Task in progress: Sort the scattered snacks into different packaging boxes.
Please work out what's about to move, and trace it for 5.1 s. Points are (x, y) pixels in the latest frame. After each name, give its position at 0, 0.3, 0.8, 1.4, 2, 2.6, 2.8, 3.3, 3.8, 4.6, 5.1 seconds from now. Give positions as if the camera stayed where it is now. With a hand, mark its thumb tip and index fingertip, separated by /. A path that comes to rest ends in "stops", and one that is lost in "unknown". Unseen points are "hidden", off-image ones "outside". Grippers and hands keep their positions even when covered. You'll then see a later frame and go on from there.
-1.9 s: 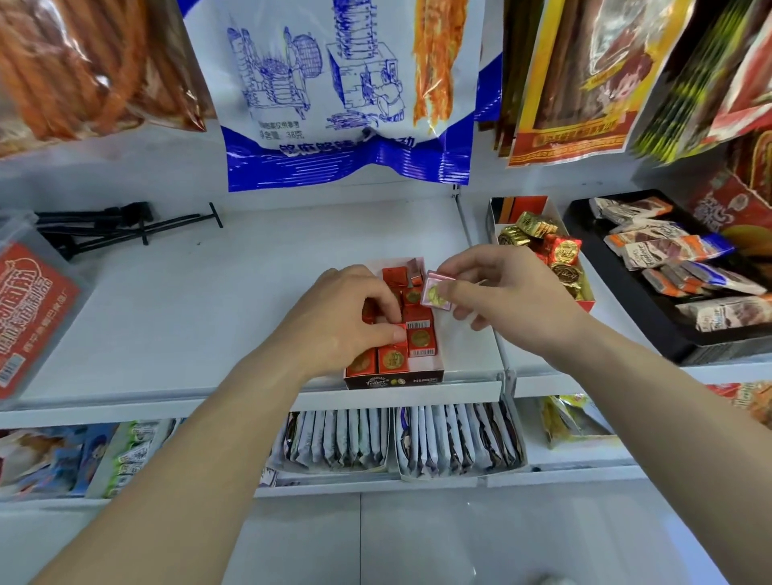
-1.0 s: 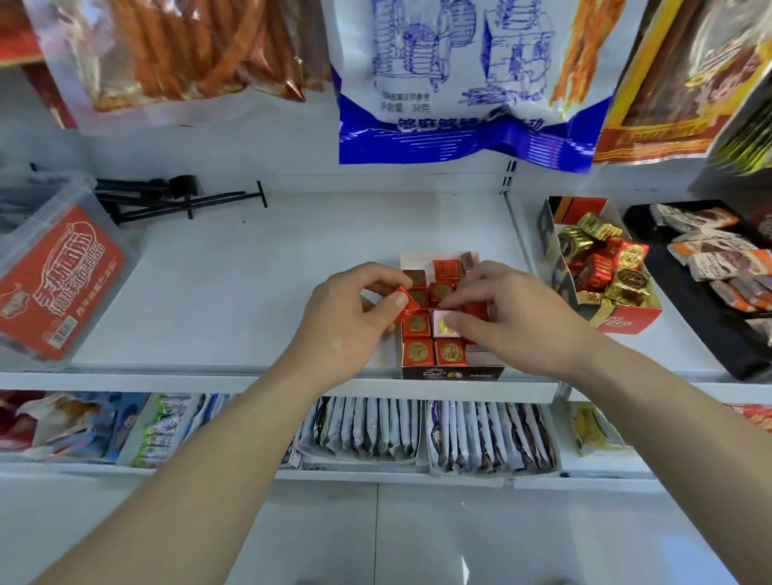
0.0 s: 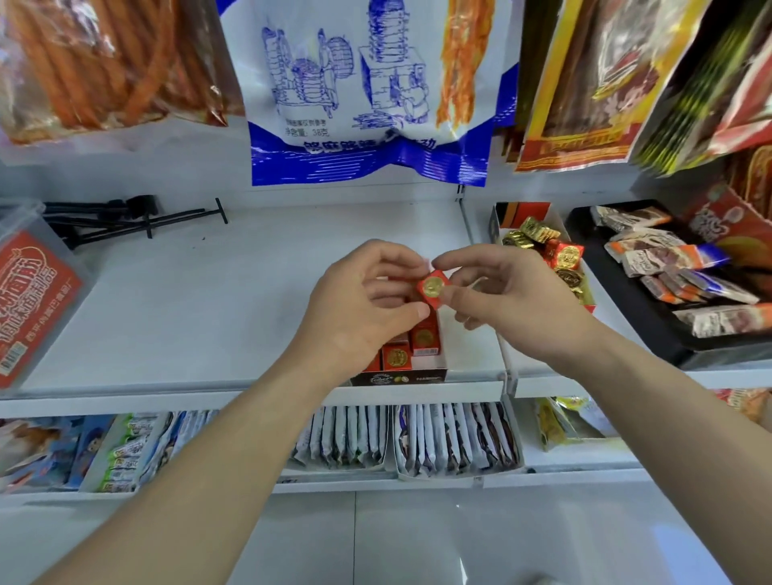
red cube candy: (433, 288) (459, 304) (460, 305) (437, 300) (419, 281) (412, 285) (414, 287) (413, 291) (392, 306) (398, 310) (398, 312)
red cube candy: hidden hidden hidden (416, 280) (420, 295) (419, 299) (420, 300) (419, 306) hidden hidden hidden
left hand: (428, 309)/(422, 266) (421, 311)/(409, 305) (438, 329)/(429, 294) (412, 289)/(429, 248) (413, 295)/(426, 265) (403, 304)/(412, 266) (400, 308)/(413, 270) (400, 301)/(415, 262) (378, 317)/(376, 292) (377, 318)/(375, 293) (376, 311)/(386, 284)
right hand: (441, 289)/(434, 266) (461, 299)/(456, 284) (464, 300)/(460, 284) (446, 298)/(437, 276) (428, 299)/(429, 279) (429, 307)/(425, 274) (429, 309)/(427, 271) (417, 289)/(424, 277) (387, 300)/(398, 293) (407, 298)/(397, 296) (421, 303)/(394, 291)

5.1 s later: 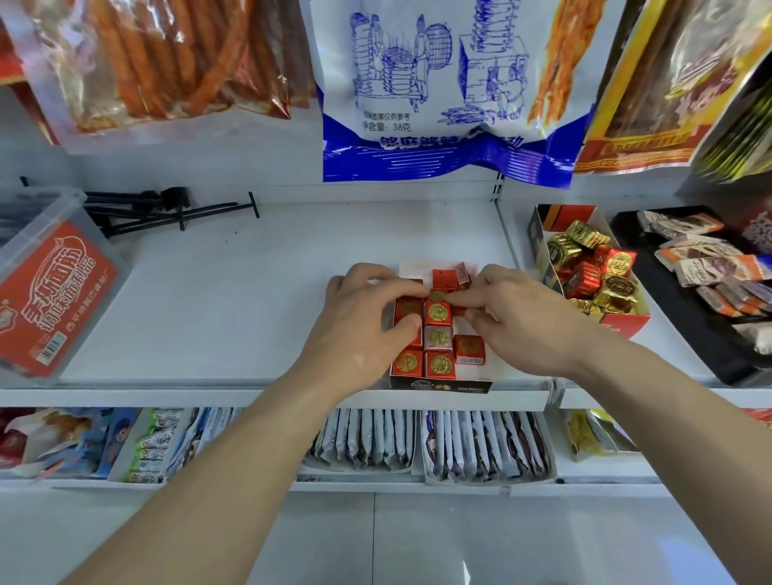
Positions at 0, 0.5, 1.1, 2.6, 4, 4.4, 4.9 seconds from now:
red cube candy: hidden hidden hidden (512, 287) (502, 280) (477, 274) (468, 279)
red cube candy: (445, 280) (445, 280) (445, 280) hidden (450, 277) (451, 279) (456, 291)
left hand: (419, 313)/(429, 285) (438, 290)/(442, 280) (456, 289)/(449, 279) (454, 266)/(432, 265) (451, 287)/(459, 269) (458, 293)/(459, 250) (459, 297)/(462, 252)
right hand: (465, 306)/(434, 292) (497, 301)/(477, 278) (507, 317)/(493, 310) (509, 281)/(504, 276) (512, 277)/(498, 255) (488, 276)/(478, 263) (480, 280)/(473, 275)

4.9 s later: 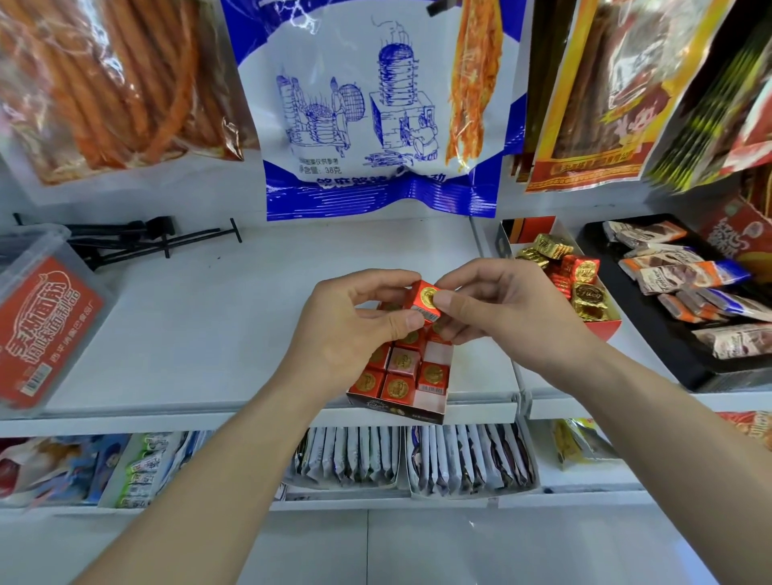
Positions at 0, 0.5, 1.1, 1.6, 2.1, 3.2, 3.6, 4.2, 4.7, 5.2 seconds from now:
red cube candy: (426, 299) (427, 292) (427, 296) (413, 294) (412, 303) (413, 315) stops
pink cube candy: (442, 300) (442, 300) (442, 300) (442, 300) (442, 300) (442, 300) (442, 300) (452, 304) (463, 291) (486, 292)
left hand: (420, 316)/(420, 273) (403, 298)/(416, 279) (420, 311)/(421, 278) (401, 301)/(397, 298) (389, 321)/(396, 306) (398, 299)/(409, 280) (428, 306)/(433, 287) (458, 299)/(439, 286) (449, 294)/(444, 274) (456, 326)/(456, 312)
right hand: (438, 299)/(434, 294) (441, 287)/(433, 286) (443, 287)/(433, 279) (414, 316)/(418, 286) (416, 314)/(421, 289) (448, 278)/(430, 275) (475, 291)/(446, 287) (498, 298)/(472, 291) (475, 290)/(468, 282) (493, 296)/(490, 287)

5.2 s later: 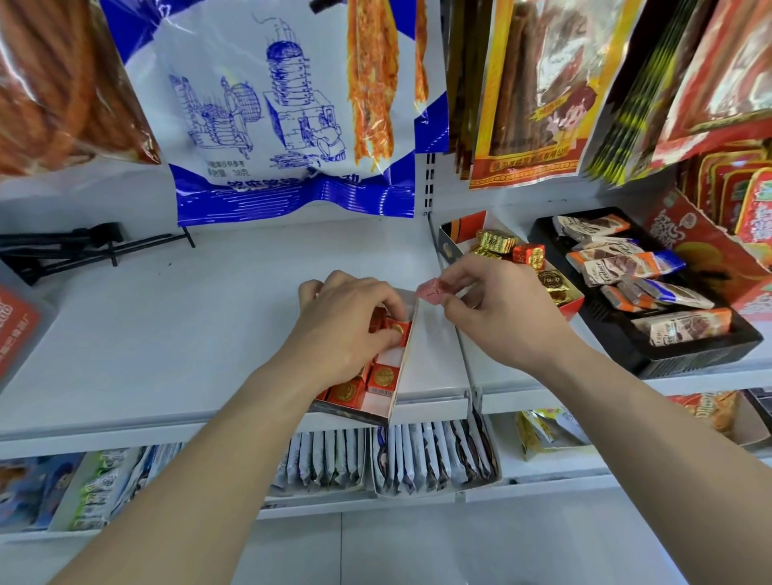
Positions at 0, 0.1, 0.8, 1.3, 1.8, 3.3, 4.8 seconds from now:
white-lined cube candy box: (367, 365) (367, 366) (365, 360) (365, 357) (357, 359) (334, 351) (334, 339)
red and black chocolate box: (516, 261) (516, 261) (516, 261) (516, 261) (516, 261) (516, 261) (507, 318)
pink cube candy: (433, 291) (432, 291) (425, 297) (405, 318) (399, 332) (364, 361) hidden
red cube candy: (384, 378) (384, 378) (382, 365) (382, 378) (377, 395) (361, 382) hidden
left hand: (407, 325)/(406, 311) (409, 320)/(408, 305) (384, 349)/(394, 345) (388, 362)/(404, 349) (384, 421)/(392, 372) (343, 399)/(330, 329) (507, 326)/(505, 305)
right hand: (441, 294)/(439, 285) (440, 291)/(438, 283) (424, 296)/(430, 290) (406, 321)/(405, 314) (389, 344)/(386, 332) (372, 352)/(375, 313) (528, 350)/(524, 316)

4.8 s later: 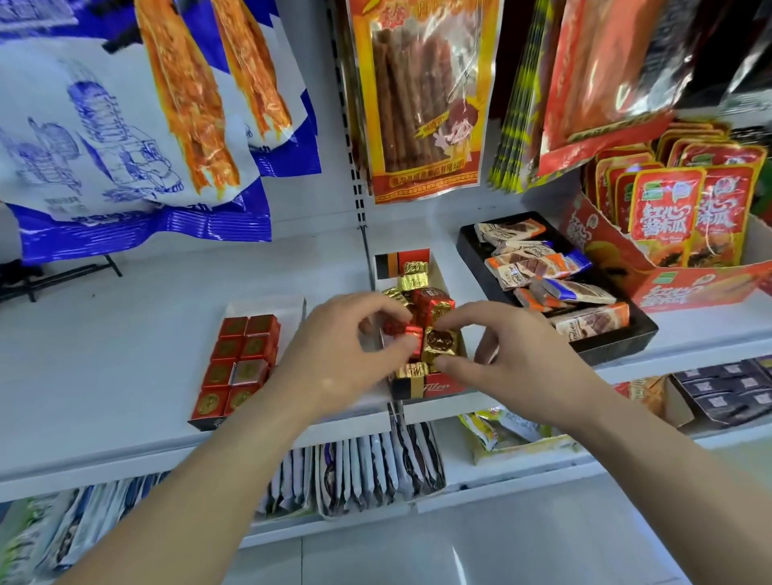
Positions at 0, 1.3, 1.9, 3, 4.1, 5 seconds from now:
gold foil chocolate: hidden (404, 295) (411, 303) (405, 305) (383, 277) (350, 292)
gold foil chocolate: (440, 343) (443, 300) (447, 295) (427, 302) (398, 292) (363, 305)
left hand: (413, 337)/(412, 316) (400, 308)/(402, 268) (408, 318)/(408, 283) (396, 301)/(392, 291) (402, 299)/(387, 255) (370, 313)/(357, 276)
right hand: (435, 359)/(433, 325) (444, 319)/(442, 276) (432, 318)/(435, 272) (412, 334)/(417, 291) (459, 292)/(443, 273) (399, 295)/(396, 266)

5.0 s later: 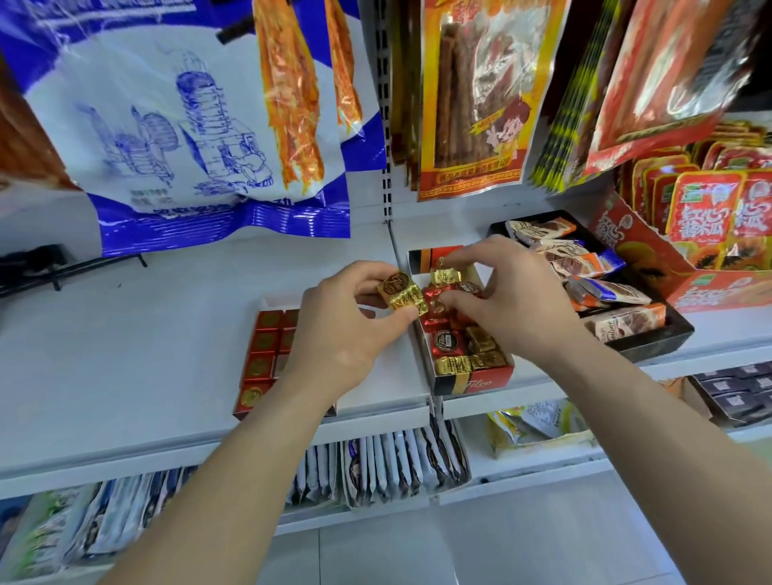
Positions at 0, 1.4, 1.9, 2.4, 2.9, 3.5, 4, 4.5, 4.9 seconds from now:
gold foil chocolate: (397, 288) (403, 301) (432, 291) (437, 318) (425, 318) (426, 325) (405, 294) (378, 291) (383, 292)
gold foil chocolate: (410, 302) (415, 315) (444, 308) (441, 334) (434, 334) (436, 340) (421, 305) (394, 304) (399, 305)
left hand: (417, 309)/(405, 272) (420, 322)/(408, 284) (445, 317)/(438, 276) (449, 340)/(450, 298) (442, 339)/(434, 298) (445, 346)/(436, 303) (426, 312)/(412, 276) (398, 309)/(388, 276) (403, 309)/(391, 273)
right hand: (442, 291)/(439, 263) (476, 326)/(434, 328) (503, 314)/(461, 295) (498, 320)/(463, 299) (456, 345)/(450, 347) (446, 362)/(460, 352) (440, 352)/(439, 336) (430, 367)/(453, 350) (441, 374)/(454, 345)

